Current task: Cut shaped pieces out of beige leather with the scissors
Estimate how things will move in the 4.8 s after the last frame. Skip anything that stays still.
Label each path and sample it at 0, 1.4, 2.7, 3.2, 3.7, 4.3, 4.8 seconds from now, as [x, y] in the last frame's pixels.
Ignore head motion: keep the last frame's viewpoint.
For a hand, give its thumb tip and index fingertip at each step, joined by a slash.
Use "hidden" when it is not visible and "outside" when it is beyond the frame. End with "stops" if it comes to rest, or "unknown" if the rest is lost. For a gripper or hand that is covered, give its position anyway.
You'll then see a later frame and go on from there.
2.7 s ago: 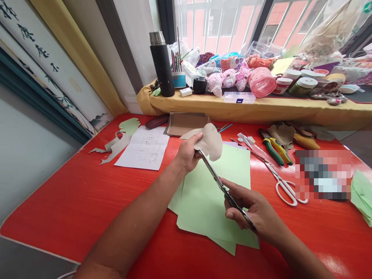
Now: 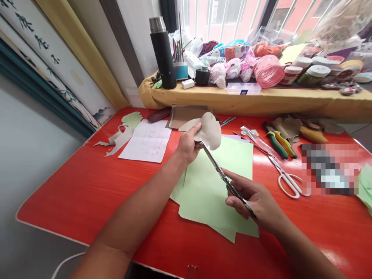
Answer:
beige shaped leather piece: [207, 130] [204, 126] [211, 130] [201, 139] [201, 139] stops
left hand: [203, 120]/[197, 132] [200, 119]/[200, 123] [211, 130]/[211, 132] [206, 147]/[204, 146] [203, 146]/[201, 145] [203, 145]/[201, 145] [201, 144]/[200, 144]
right hand: [223, 195]/[216, 169] [224, 193]/[215, 169] [226, 187]/[217, 167] [221, 190]/[212, 171] [219, 188]/[213, 172] [222, 189]/[212, 175] [227, 191]/[212, 176]

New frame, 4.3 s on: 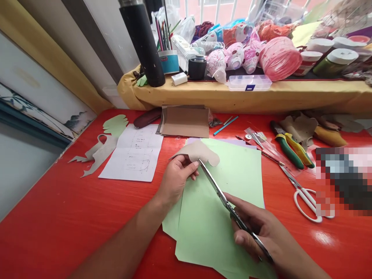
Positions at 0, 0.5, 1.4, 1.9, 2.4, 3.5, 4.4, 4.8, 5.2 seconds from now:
left hand: [203, 162]/[200, 160] [200, 161]/[198, 159] [199, 163]/[197, 162] [199, 165]/[196, 163] [200, 164]/[195, 164] [200, 165]/[197, 164] [202, 166]/[199, 166] [202, 168]/[197, 168] [201, 169]/[195, 169]
right hand: [232, 231]/[215, 195] [238, 237]/[215, 196] [231, 237]/[215, 193] [229, 236]/[215, 195] [228, 235]/[219, 196] [227, 234]/[218, 195] [231, 230]/[222, 196] [232, 237]/[220, 196] [229, 232]/[215, 195]

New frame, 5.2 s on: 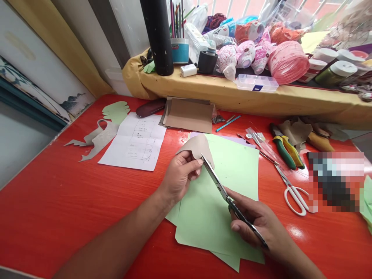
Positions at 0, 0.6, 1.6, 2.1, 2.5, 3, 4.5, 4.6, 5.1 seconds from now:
beige shaped leather piece: [198, 146] [199, 146] [201, 147] [201, 147] [201, 147] [202, 148] [190, 150] [193, 150] [195, 150]
large steel scissors with dark handles: [228, 200] [230, 201] [230, 201] [230, 200] [229, 201] [229, 201] [232, 204] [233, 203] [230, 210]
left hand: [207, 161]/[200, 161] [207, 162]/[201, 159] [208, 163]/[202, 162] [210, 163]/[203, 161] [210, 163]/[203, 161] [211, 164]/[203, 163] [200, 153]/[201, 152] [199, 153]/[201, 150] [197, 152]/[198, 149]
right hand: [230, 219]/[214, 187] [238, 228]/[217, 188] [234, 227]/[216, 188] [231, 221]/[216, 188] [227, 217]/[215, 189] [232, 222]/[216, 188] [233, 230]/[217, 190] [235, 231]/[216, 189] [241, 245]/[212, 195]

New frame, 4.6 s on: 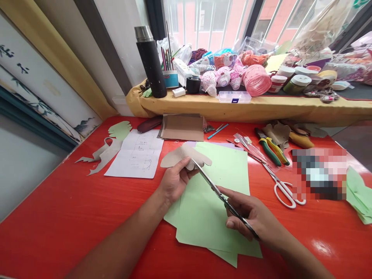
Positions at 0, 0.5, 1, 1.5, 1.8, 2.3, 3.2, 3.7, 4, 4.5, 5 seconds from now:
left hand: [190, 156]/[192, 154] [188, 155]/[189, 153] [185, 154]/[187, 151] [186, 155]/[189, 153] [188, 155]/[190, 154] [186, 155]/[189, 154] [188, 156]/[191, 157] [191, 157]/[190, 163] [199, 165]/[196, 166] [200, 166]/[197, 163] [197, 162]/[194, 162]
right hand: [222, 218]/[210, 189] [226, 225]/[206, 193] [224, 223]/[207, 192] [222, 223]/[206, 192] [220, 224]/[206, 193] [219, 225]/[206, 192] [219, 224]/[206, 192] [218, 216]/[209, 187] [218, 209]/[211, 185] [216, 213]/[209, 187] [214, 214]/[208, 188]

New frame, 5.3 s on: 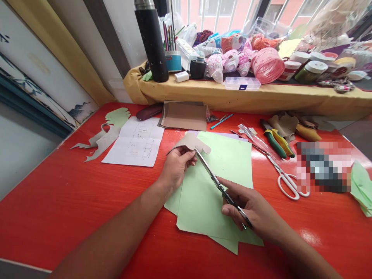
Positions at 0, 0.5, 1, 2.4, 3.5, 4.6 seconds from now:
beige shaped leather piece: [190, 142] [190, 141] [191, 141] [194, 141] [199, 142] [199, 138]
right hand: [218, 202]/[210, 178] [218, 203]/[210, 178] [220, 203]/[209, 177] [221, 207]/[209, 177] [227, 207]/[208, 177] [233, 216]/[208, 177]

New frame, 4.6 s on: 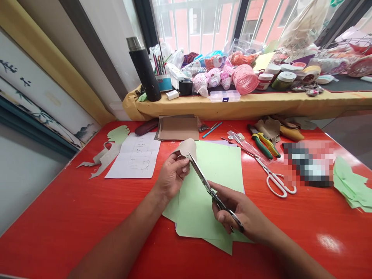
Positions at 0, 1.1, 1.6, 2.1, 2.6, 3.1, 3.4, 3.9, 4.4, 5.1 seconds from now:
beige shaped leather piece: [188, 148] [214, 133] [214, 144] [205, 155] [180, 139] [187, 146] [187, 147] stops
large steel scissors with dark handles: [212, 192] [232, 182] [225, 183] [221, 193] [223, 190] [216, 193] stops
left hand: [192, 160]/[187, 153] [220, 148]/[206, 133] [211, 150]/[206, 142] [206, 140]/[204, 145] [183, 139]/[183, 137] [180, 147]/[182, 141] [180, 148]/[184, 143] [178, 148]/[182, 143] [181, 148]/[184, 147] [181, 148]/[185, 146]
right hand: [216, 214]/[200, 183] [234, 195]/[215, 166] [223, 198]/[212, 169] [215, 213]/[204, 178] [223, 211]/[206, 177] [218, 210]/[204, 183] [221, 211]/[204, 184] [219, 217]/[201, 185] [216, 216]/[201, 184] [216, 212]/[202, 183]

